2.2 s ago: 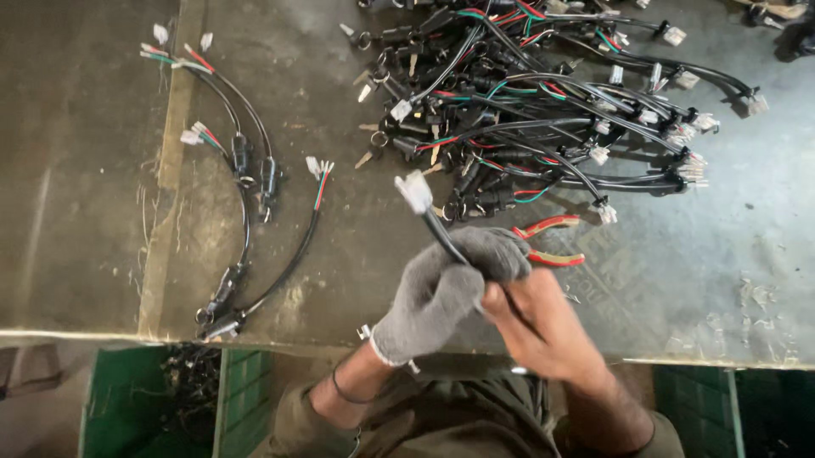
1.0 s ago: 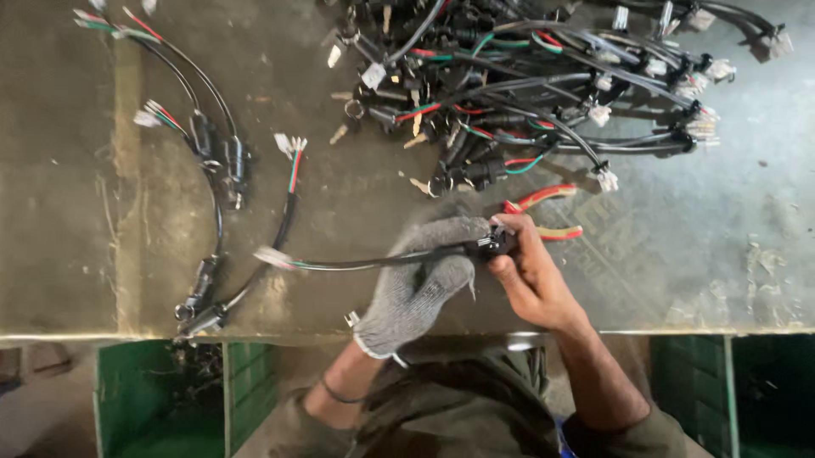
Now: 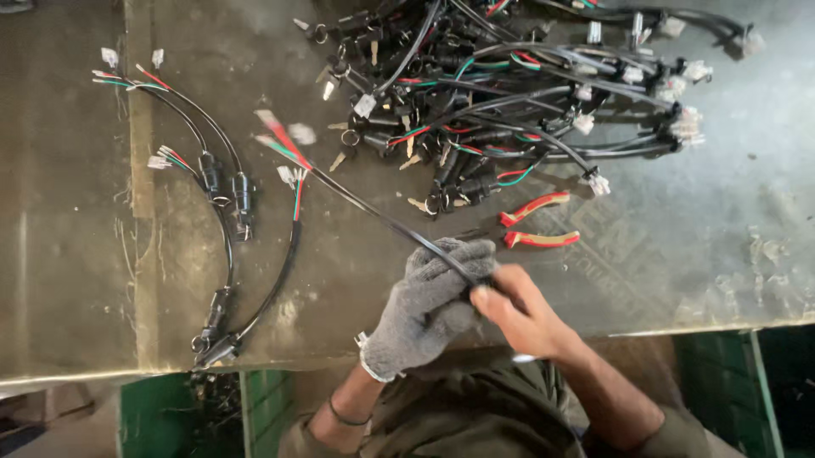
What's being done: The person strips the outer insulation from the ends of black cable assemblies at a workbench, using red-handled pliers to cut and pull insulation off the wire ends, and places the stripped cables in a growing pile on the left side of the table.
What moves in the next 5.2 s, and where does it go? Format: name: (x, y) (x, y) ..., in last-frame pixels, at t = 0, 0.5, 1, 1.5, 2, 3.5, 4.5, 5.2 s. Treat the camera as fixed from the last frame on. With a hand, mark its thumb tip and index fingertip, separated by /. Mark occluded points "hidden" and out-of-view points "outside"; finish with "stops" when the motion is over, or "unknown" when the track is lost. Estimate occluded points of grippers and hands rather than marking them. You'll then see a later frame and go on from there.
red-handled pliers: (516, 228) (516, 228) (514, 230) (512, 267) (501, 266) (489, 274) (518, 219) (518, 219)
black key-switch cable assembly: (410, 234) (417, 226) (451, 184) (513, 225) (498, 225) (490, 221) (231, 143) (231, 143)
black key-switch cable assembly: hidden hidden hidden hidden hidden hidden (524, 203) (436, 274)
left hand: (477, 310)/(484, 261) (475, 297)/(482, 286) (443, 263)/(451, 241) (454, 281)/(468, 246) (479, 310)/(462, 235) (465, 290)/(449, 232) (474, 285)/(482, 261) (367, 259)/(398, 243)
right hand: (478, 294)/(473, 285) (477, 301)/(455, 293) (493, 262)/(509, 207) (504, 269)/(498, 226) (475, 264)/(491, 248) (476, 290)/(487, 264) (549, 193)/(526, 183) (450, 296)/(454, 293)

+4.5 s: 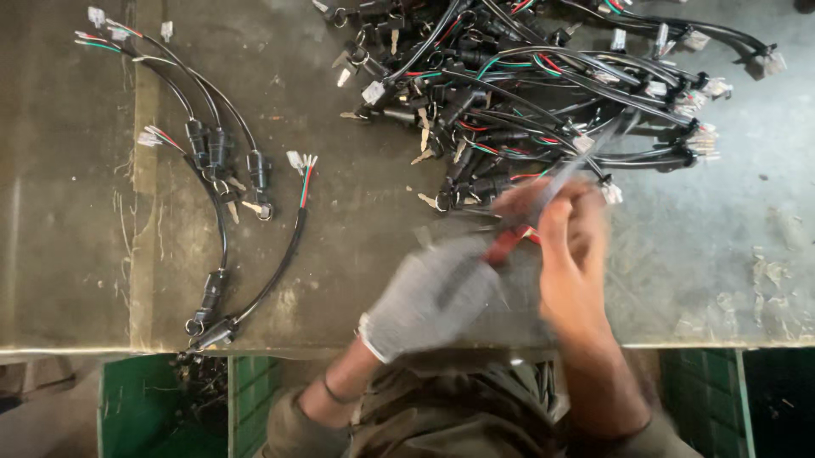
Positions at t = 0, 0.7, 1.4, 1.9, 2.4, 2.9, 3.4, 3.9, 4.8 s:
red-handled pliers: (525, 229) (525, 229) (525, 229) (525, 229) (525, 229) (525, 229) (525, 229) (525, 229) (551, 238)
black key-switch cable assembly: (537, 206) (441, 272) (568, 321) (402, 226) (402, 299) (396, 278) (403, 266) (401, 302) (520, 195)
left hand: (479, 285)/(488, 261) (372, 251)/(404, 238) (529, 342)/(525, 315) (461, 258)/(451, 232) (475, 298)/(459, 270) (480, 283)/(459, 247) (474, 285)/(476, 261) (481, 337)/(494, 307) (466, 273)/(477, 254)
right hand: (565, 198)/(542, 186) (452, 294)/(457, 291) (812, 286)/(762, 307) (470, 278)/(470, 244) (499, 279)/(489, 252) (494, 289)/(488, 254) (488, 284)/(482, 283) (478, 308)/(470, 310) (525, 253)/(529, 234)

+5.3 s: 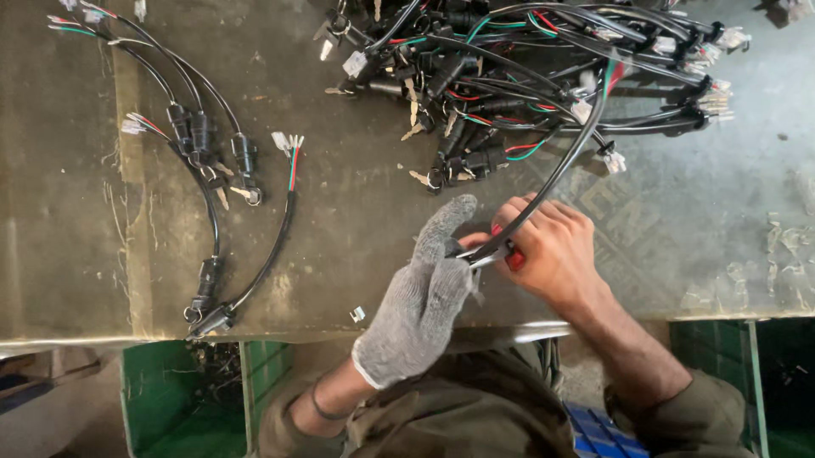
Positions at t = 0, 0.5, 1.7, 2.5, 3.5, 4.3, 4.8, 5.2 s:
red-handled pliers: (508, 249) (507, 259) (496, 254) (530, 203) stops
black key-switch cable assembly: (532, 206) (508, 197) (513, 189) (244, 109) stops
black key-switch cable assembly: hidden hidden hidden (459, 224) (459, 254) (502, 188) (392, 269) (402, 232)
left hand: (462, 265)/(477, 227) (487, 284)/(464, 214) (472, 279)/(451, 218) (422, 225)/(402, 192) (428, 226)/(443, 237) (477, 254)/(493, 231) (479, 270)/(461, 240) (487, 274)/(478, 241)
right hand: (480, 243)/(505, 230) (497, 270)/(504, 244) (488, 258)/(487, 231) (568, 192)/(550, 185) (475, 275)/(466, 254) (751, 133)/(652, 109) (495, 256)/(486, 226) (496, 263)/(488, 235)

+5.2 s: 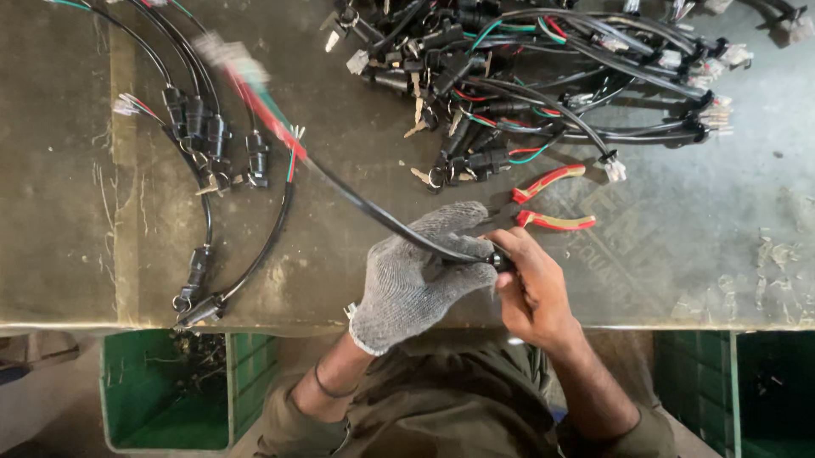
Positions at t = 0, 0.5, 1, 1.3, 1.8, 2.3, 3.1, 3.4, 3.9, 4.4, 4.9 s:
red-handled pliers: (528, 206) (528, 206) (528, 206) (528, 206) (573, 214) (512, 254) (504, 263) (512, 270) (504, 281) (497, 261) (524, 193)
black key-switch cable assembly: (401, 229) (440, 188) (407, 236) (468, 137) (538, 186) (538, 215) (538, 211) (536, 200) (541, 254) (532, 203) (245, 91)
left hand: (484, 276)/(477, 242) (481, 282)/(493, 241) (481, 296)/(488, 284) (474, 243)/(481, 204) (473, 256)/(481, 235) (483, 298)/(476, 214) (484, 288)/(465, 220) (461, 276)/(466, 231) (477, 322)/(478, 253) (466, 274)/(456, 207) (388, 214)/(351, 154)
right hand: (493, 265)/(486, 236) (492, 268)/(485, 266) (478, 292)/(454, 283) (494, 233)/(503, 215) (526, 237)/(534, 215) (492, 257)/(503, 231) (495, 268)/(497, 247) (502, 276)/(514, 260) (461, 276)/(481, 258) (483, 258)/(495, 238) (528, 41)/(530, 5)

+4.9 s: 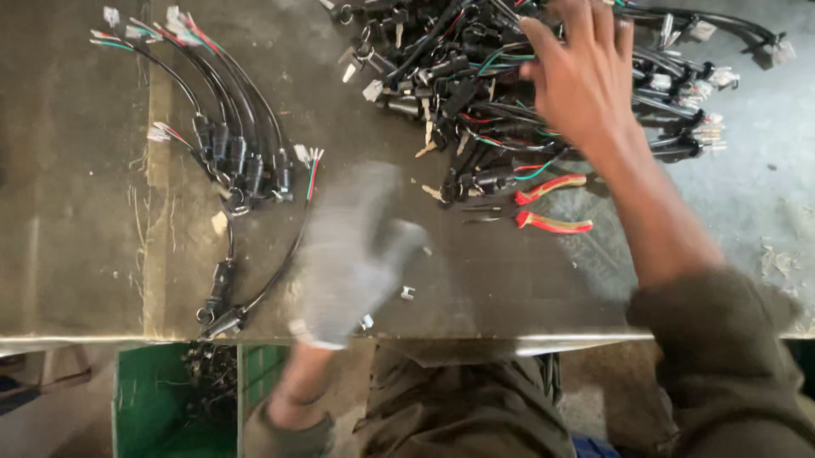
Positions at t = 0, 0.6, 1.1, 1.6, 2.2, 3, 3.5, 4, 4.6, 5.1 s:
red-handled pliers: (530, 209) (530, 209) (530, 209) (530, 209) (530, 209) (530, 209) (530, 209) (530, 209) (530, 209) (578, 238)
black key-switch cable assembly: hidden (553, 223) (469, 261) (536, 301) (467, 164) (402, 258) (413, 234) (420, 247) (470, 160) (518, 197)
left hand: (401, 228)/(367, 172) (519, 309)/(533, 275) (431, 241)/(464, 225) (551, 324)/(557, 275) (440, 232)/(467, 213) (489, 275)/(454, 226) (485, 272)/(478, 245) (481, 308)/(500, 288) (465, 252)/(473, 214) (485, 280)/(497, 257)
right hand: (528, 70)/(529, 38) (530, 236)/(512, 215) (492, 291)/(492, 281) (648, 282)/(551, 245) (550, 217)/(523, 200) (507, 276)/(487, 242) (492, 271)/(479, 261) (487, 291)/(478, 279) (486, 275)/(505, 220) (530, 258)/(536, 225)

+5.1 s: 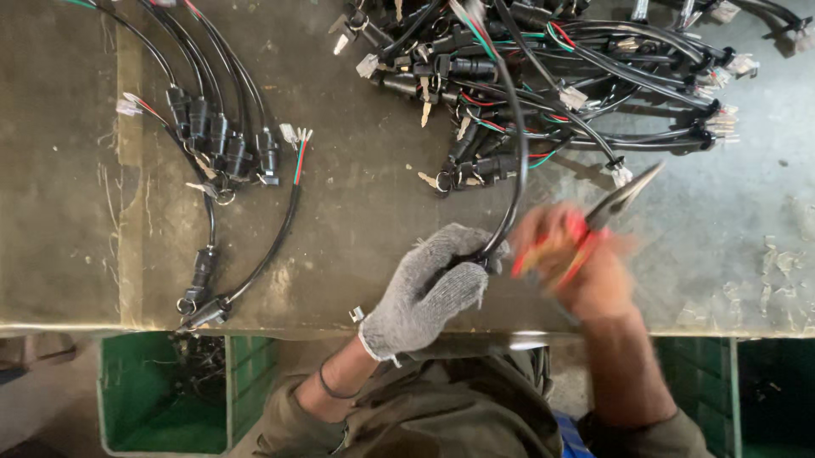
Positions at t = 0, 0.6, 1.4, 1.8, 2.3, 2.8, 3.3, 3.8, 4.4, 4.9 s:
red-handled pliers: (579, 233) (513, 258) (518, 275) (508, 272) (499, 251) (532, 209) stops
black key-switch cable assembly: (520, 188) (540, 217) (528, 209) (535, 212) (522, 203) (260, 97) stops
black key-switch cable assembly: hidden hidden hidden hidden hidden hidden (556, 113) (538, 202) (440, 285) (582, 321)
left hand: (482, 275)/(495, 251) (476, 307)/(484, 230) (477, 290)/(473, 238) (481, 293)/(468, 227) (466, 278)/(457, 215) (419, 234)/(386, 172) (455, 212)/(398, 145) (507, 292)/(514, 280) (333, 232)/(403, 221) (587, 384)/(571, 316)
right hand: (528, 251)/(536, 217) (485, 247)/(509, 242) (509, 276)/(525, 263) (495, 276)/(508, 259) (477, 257)/(501, 236) (506, 99)/(506, 73) (610, 133)/(605, 118) (553, 218)/(523, 227) (470, 298)/(474, 290) outside/(702, 334)

